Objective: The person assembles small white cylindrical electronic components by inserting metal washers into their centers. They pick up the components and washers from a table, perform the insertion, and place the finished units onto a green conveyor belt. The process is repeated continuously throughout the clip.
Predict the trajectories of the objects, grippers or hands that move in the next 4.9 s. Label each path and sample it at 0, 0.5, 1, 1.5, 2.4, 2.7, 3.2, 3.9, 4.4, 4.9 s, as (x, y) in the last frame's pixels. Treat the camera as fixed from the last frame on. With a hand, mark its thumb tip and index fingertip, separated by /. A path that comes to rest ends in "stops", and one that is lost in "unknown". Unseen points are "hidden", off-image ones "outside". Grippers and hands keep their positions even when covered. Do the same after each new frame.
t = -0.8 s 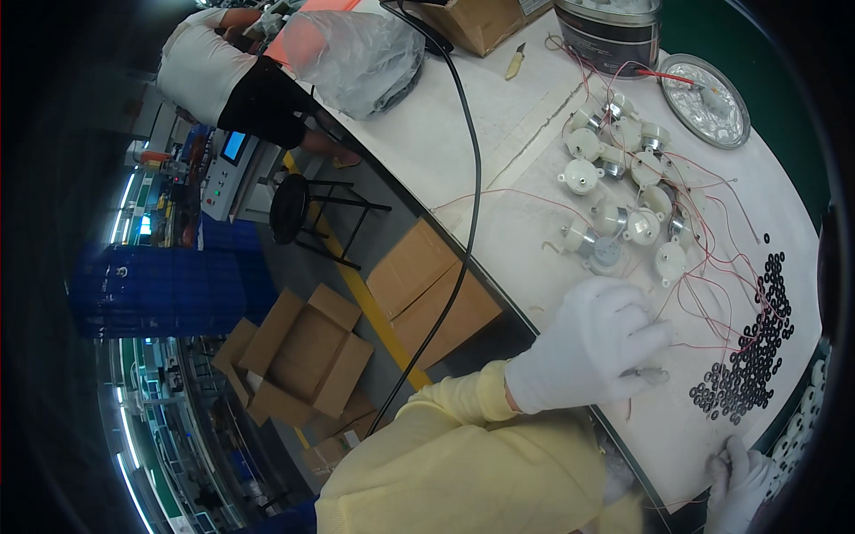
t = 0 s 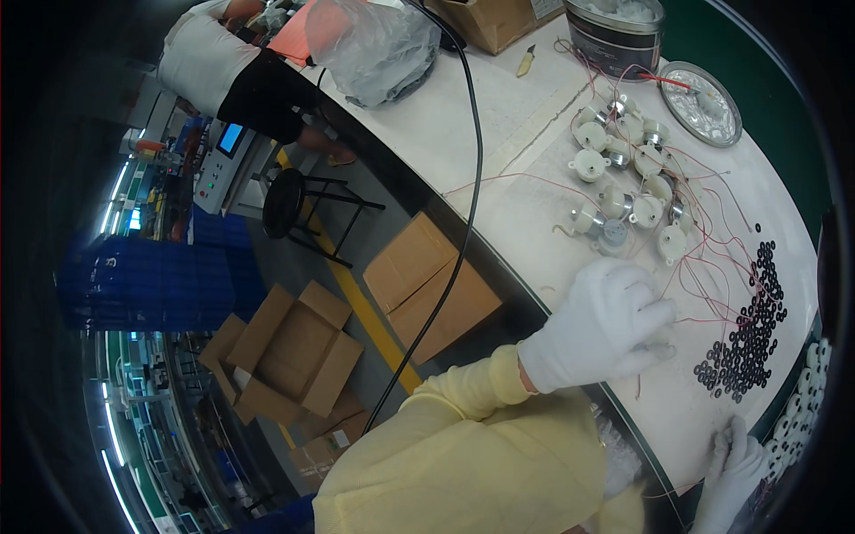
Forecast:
white cylindrical motor with black washer and wires: (727, 439) (728, 437) (729, 450) (717, 460) (728, 479) (732, 485) hidden hidden hidden hidden
left hand: (656, 354)/(665, 314) (655, 348)/(661, 316) (655, 345)/(664, 312) (650, 342)/(661, 311) (611, 308)/(629, 279) (609, 305)/(624, 276) (616, 302)/(627, 278) (615, 291)/(622, 274) (627, 295)/(634, 279) (618, 294)/(624, 279)
right hand: (723, 442)/(740, 418) (731, 434)/(743, 416) (722, 442)/(732, 431) (713, 456)/(732, 437) (706, 453)/(734, 430) (717, 474)/(737, 466) unknown

